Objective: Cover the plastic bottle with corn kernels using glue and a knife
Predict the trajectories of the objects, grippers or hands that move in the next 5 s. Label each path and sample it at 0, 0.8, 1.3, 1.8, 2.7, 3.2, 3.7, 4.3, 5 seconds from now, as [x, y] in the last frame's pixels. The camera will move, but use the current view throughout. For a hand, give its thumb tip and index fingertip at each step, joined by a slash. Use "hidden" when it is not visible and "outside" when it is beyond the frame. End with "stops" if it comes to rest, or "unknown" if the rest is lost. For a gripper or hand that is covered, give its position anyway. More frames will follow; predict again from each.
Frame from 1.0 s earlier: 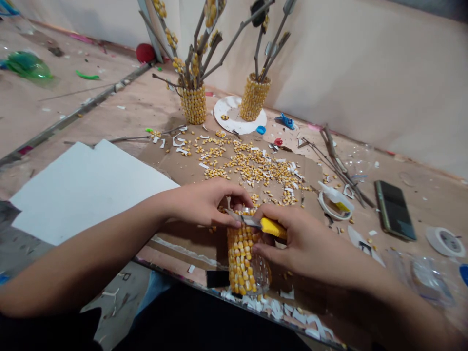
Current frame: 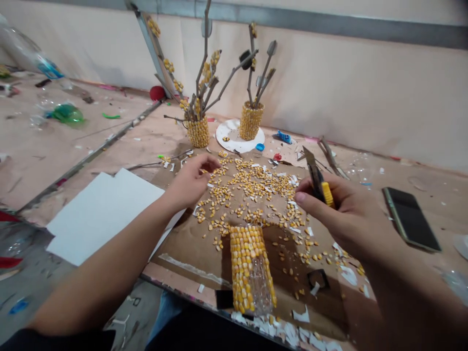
yellow utility knife: [321, 185] [297, 195] [293, 193] [287, 194] [270, 205] [266, 206] [264, 210] [278, 210] [277, 224]
left hand: [215, 173]/[222, 171] [232, 196]/[230, 198] [238, 186]/[237, 187] [241, 188]/[239, 184] [250, 195]/[243, 192] [256, 200]/[246, 199] [260, 203]/[247, 208] [259, 210]/[249, 211] [245, 240]/[256, 223]
right hand: [292, 195]/[297, 198] [277, 200]/[283, 208] [275, 196]/[279, 201] [272, 198]/[276, 202] [259, 208]/[266, 209] [258, 209]/[265, 209] [256, 216]/[263, 214] [268, 211]/[263, 204] [269, 229]/[264, 233]

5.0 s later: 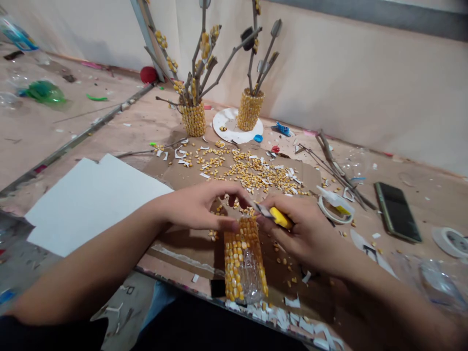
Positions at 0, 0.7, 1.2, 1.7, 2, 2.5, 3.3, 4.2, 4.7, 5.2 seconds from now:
yellow utility knife: [273, 214] [265, 261] [265, 240] [298, 189] [303, 170] [281, 181] [284, 179] [274, 179] [269, 183] [272, 186]
left hand: [240, 231]/[252, 214] [232, 237]/[246, 222] [232, 234]/[245, 225] [229, 234]/[246, 217] [225, 228]/[243, 210] [231, 188]/[233, 190] [215, 181]/[221, 182] [219, 182]/[225, 184] stops
right hand: [265, 220]/[260, 223] [280, 268]/[275, 276] [259, 253]/[268, 255] [273, 199]/[281, 205] [290, 176]/[292, 182] [281, 187]/[278, 188] [278, 183]/[282, 189] [273, 186]/[262, 179] [270, 190]/[257, 180] [273, 192]/[269, 193]

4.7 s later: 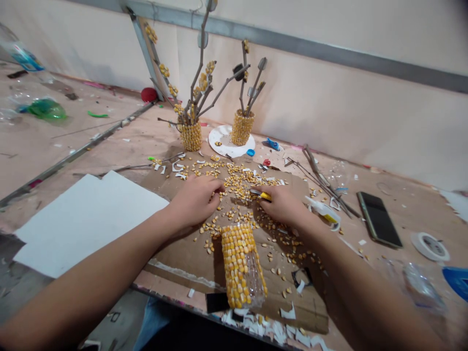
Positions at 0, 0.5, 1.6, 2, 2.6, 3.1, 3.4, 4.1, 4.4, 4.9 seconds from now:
yellow utility knife: [263, 195] [266, 197] [267, 202] [264, 203] [266, 215] [260, 216] [259, 216] [256, 220] stops
left hand: [216, 194]/[222, 196] [217, 194]/[222, 196] [245, 213]/[250, 215] [244, 209]/[245, 211] [250, 214]/[244, 211] [255, 215]/[240, 215] [252, 218]/[240, 218] [235, 214]/[237, 220] [238, 209]/[236, 219] [239, 219]/[241, 227]
right hand: [264, 202]/[252, 192] [267, 203]/[264, 205] [247, 213]/[252, 220] [246, 208]/[250, 214] [258, 213]/[255, 210] [247, 218]/[265, 224] [245, 219]/[263, 225] [243, 223]/[259, 228] [244, 223]/[259, 228] [246, 227]/[261, 230]

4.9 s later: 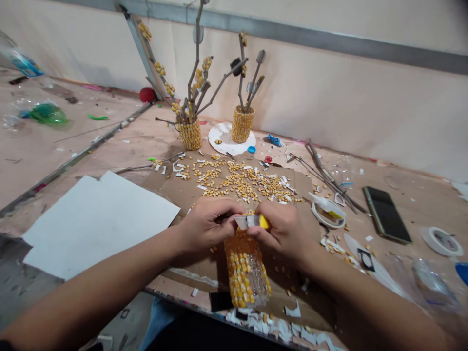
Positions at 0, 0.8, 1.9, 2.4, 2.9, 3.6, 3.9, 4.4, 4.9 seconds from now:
plastic bottle partly covered with corn kernels: [246, 266] [246, 266] [246, 266] [244, 261] [243, 258] [242, 258] [242, 258] [242, 258] [246, 256]
yellow utility knife: [259, 222] [273, 238] [278, 237] [269, 265] [271, 262] [264, 247] [263, 246] [263, 248] [295, 184]
left hand: [240, 219]/[242, 227] [249, 220]/[250, 227] [249, 227]/[247, 231] [235, 248]/[246, 222] [235, 254]/[245, 217] [235, 250]/[246, 218] [235, 248]/[246, 219] [236, 246]/[246, 220] [230, 244]/[249, 214]
right hand: [247, 227]/[263, 229] [257, 223]/[250, 223] [255, 233]/[250, 233] [272, 276]/[274, 285] [278, 276]/[274, 283] [264, 260]/[267, 263] [263, 258]/[269, 260] [262, 260]/[266, 261] [281, 197]/[287, 198]

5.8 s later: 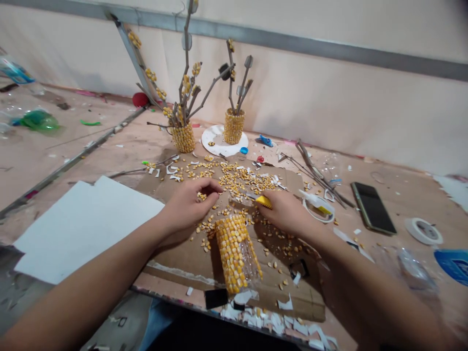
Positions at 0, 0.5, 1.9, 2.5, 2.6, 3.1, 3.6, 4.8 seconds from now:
yellow utility knife: [261, 201] [263, 209] [267, 201] [257, 238] [259, 236] [256, 268] [254, 257] [254, 241]
left hand: [221, 194]/[222, 195] [243, 216]/[246, 217] [235, 233]/[229, 237] [241, 224]/[239, 230] [241, 225]/[238, 231] [228, 246]/[240, 210] [225, 248]/[240, 208] [228, 246]/[241, 210]
right hand: [260, 205]/[265, 210] [246, 211]/[246, 218] [256, 208]/[266, 215] [254, 228]/[239, 223] [255, 228]/[242, 225] [267, 268]/[251, 274] [252, 267]/[254, 267] [251, 255]/[250, 252]

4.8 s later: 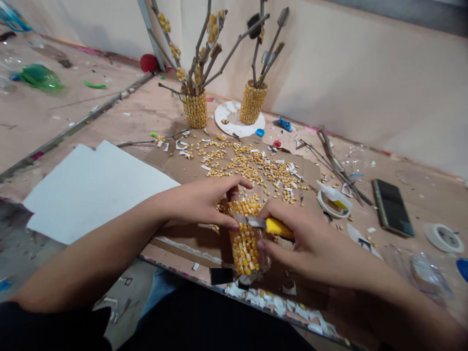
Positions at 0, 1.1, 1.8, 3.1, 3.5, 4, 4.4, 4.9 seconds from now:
plastic bottle partly covered with corn kernels: [248, 241] [246, 237] [250, 235] [250, 235] [250, 235] [250, 235] [253, 239] [261, 244]
yellow utility knife: [268, 225] [345, 246] [363, 300] outside outside [290, 323] [289, 323] [281, 315]
left hand: [239, 227]/[254, 192] [207, 218]/[210, 223] [207, 229]/[211, 230] [266, 350]/[244, 339] [234, 323]/[227, 333] [202, 283]/[205, 288] [243, 249]/[244, 252] [255, 244]/[257, 247]
right hand: [264, 238]/[263, 236] [315, 245]/[321, 242] [339, 277]/[342, 286] outside outside/[271, 332] [290, 328]/[287, 321] [282, 327]/[283, 316] [275, 320]/[277, 311]

